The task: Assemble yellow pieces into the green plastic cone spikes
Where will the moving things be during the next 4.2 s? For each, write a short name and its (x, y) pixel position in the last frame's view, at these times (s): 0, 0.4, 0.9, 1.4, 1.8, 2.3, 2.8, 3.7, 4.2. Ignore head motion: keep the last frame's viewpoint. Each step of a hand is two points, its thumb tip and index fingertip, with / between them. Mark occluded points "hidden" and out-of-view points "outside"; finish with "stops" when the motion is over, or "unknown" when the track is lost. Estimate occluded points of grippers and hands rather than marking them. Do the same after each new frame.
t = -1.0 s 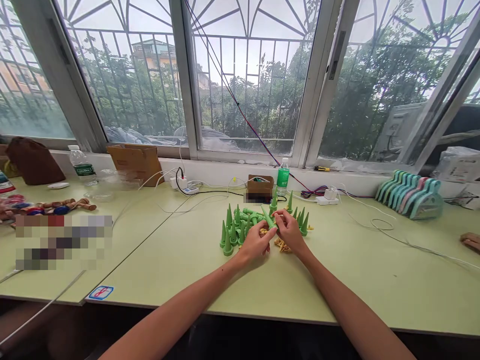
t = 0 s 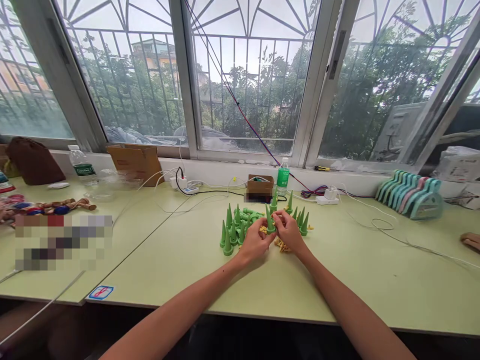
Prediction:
left hand: (278, 233)/(273, 226) (274, 233)/(274, 228) (272, 234)/(276, 229) (270, 234)/(278, 227) (268, 230)/(277, 226) (274, 229)/(277, 223) (273, 232)/(274, 220) (265, 216)/(271, 242) (267, 217)/(275, 241)

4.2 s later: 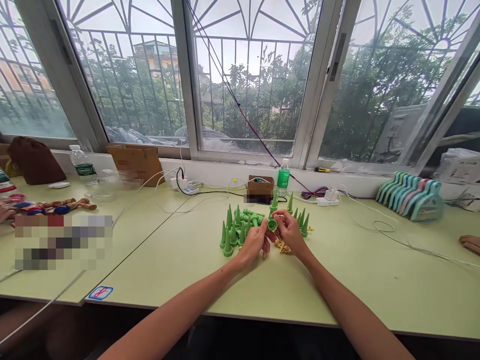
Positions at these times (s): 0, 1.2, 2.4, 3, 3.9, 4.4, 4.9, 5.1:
left hand: (267, 218)/(275, 242) (277, 232)/(269, 231) (272, 237)/(274, 227) (267, 230)/(265, 227) (270, 221)/(272, 234) (276, 228)/(270, 238) stops
right hand: (275, 216)/(274, 218) (272, 218)/(270, 222) (275, 224)/(276, 232) (276, 221)/(276, 229) (274, 220)/(272, 226) (274, 220)/(273, 226) (276, 217)/(276, 225) (277, 215)/(281, 227)

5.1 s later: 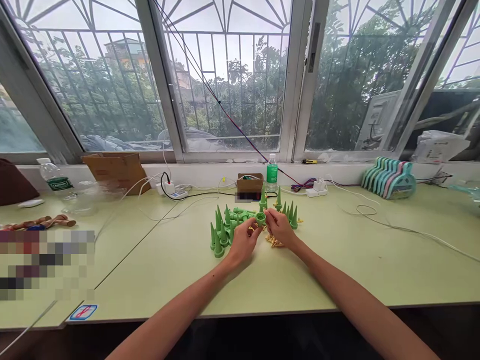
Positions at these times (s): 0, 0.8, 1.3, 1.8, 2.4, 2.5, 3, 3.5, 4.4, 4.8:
left hand: (264, 227)/(260, 232) (253, 222)/(260, 214) (261, 224)/(259, 211) (261, 223)/(257, 213) (255, 217)/(260, 236) (256, 217)/(263, 235) (261, 220)/(263, 233) (266, 225)/(263, 233) (261, 227)/(256, 228) (257, 219)/(255, 226)

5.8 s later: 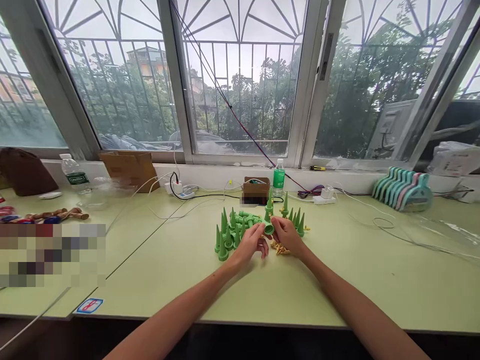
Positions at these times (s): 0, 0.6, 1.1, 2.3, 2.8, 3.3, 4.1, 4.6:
left hand: (265, 223)/(268, 234) (274, 234)/(270, 232) (270, 231)/(272, 225) (276, 233)/(267, 238) (271, 232)/(267, 228) (260, 219)/(269, 240) (272, 228)/(267, 239) (274, 233)/(270, 238)

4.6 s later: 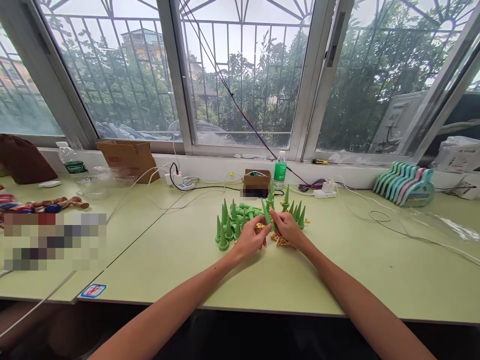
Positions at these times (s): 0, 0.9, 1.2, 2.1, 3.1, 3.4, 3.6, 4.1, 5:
left hand: (274, 225)/(269, 230) (272, 224)/(270, 223) (269, 221)/(265, 217) (269, 218)/(265, 230) (273, 228)/(267, 226) (270, 225)/(267, 220) (269, 224)/(266, 217) (263, 212)/(262, 224) (270, 220)/(266, 227)

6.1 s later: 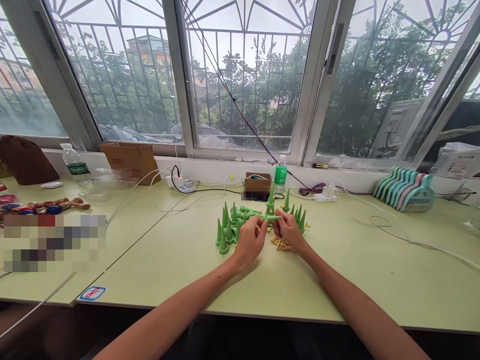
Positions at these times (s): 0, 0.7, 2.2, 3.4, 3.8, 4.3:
left hand: (267, 223)/(265, 231) (268, 220)/(268, 234) (269, 230)/(268, 223) (267, 219)/(266, 231) (273, 227)/(265, 231) (275, 232)/(269, 224)
right hand: (276, 210)/(278, 226) (272, 214)/(276, 227) (269, 215)/(278, 237) (271, 216)/(275, 230) stops

